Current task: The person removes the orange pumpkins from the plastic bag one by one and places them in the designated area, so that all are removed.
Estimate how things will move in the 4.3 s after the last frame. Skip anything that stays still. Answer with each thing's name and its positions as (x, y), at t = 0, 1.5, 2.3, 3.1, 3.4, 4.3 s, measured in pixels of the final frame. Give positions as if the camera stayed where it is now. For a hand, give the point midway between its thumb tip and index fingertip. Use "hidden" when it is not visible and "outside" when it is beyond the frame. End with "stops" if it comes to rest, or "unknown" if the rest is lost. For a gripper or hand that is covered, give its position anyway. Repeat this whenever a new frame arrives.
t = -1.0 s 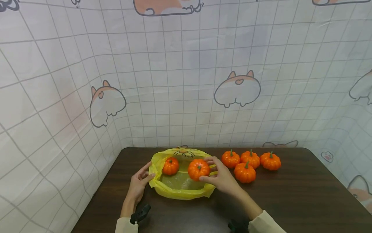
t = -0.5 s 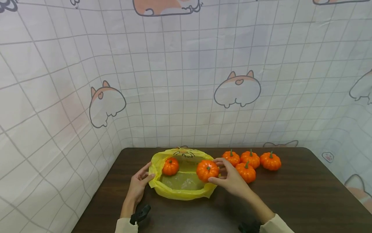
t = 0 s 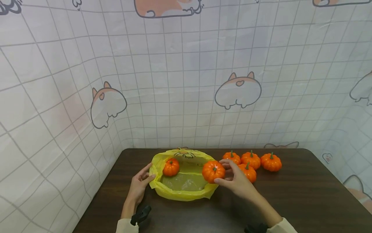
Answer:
small orange pumpkin: (213, 172) (230, 164) (245, 161) (257, 163) (260, 165) (266, 170)
right hand: (215, 168) (232, 161) (247, 157) (258, 158) (260, 161) (266, 167)

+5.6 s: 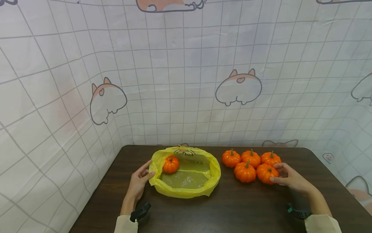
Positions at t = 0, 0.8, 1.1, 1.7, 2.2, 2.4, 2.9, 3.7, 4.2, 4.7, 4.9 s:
right hand: (268, 171) (268, 170) (268, 170) (266, 158) (246, 157) (234, 159) (208, 171) (185, 166) (179, 163) (174, 164) (174, 163)

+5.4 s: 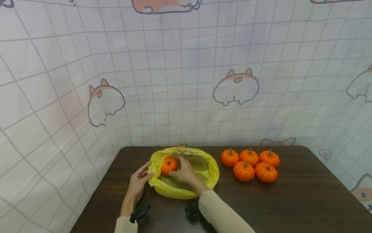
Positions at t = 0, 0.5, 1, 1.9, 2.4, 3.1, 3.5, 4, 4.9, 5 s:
small orange pumpkin: (169, 167) (170, 168) (174, 169) (179, 169) (183, 170) (189, 171) (194, 172) (200, 173) (212, 173) (214, 174)
right hand: (172, 163) (173, 164) (176, 165) (181, 165) (185, 167) (191, 168) (196, 169) (202, 169) (214, 171) (215, 171)

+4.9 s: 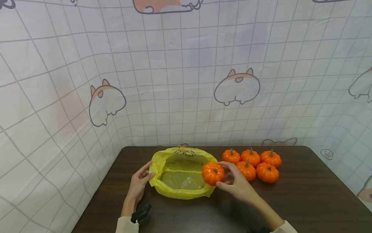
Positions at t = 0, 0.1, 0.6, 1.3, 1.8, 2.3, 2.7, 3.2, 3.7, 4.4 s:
small orange pumpkin: (213, 173) (215, 174) (223, 176) (236, 179) (247, 181) (257, 183) (261, 185) stops
right hand: (215, 171) (216, 171) (224, 172) (238, 176) (249, 176) (258, 177) (261, 180) (264, 185) stops

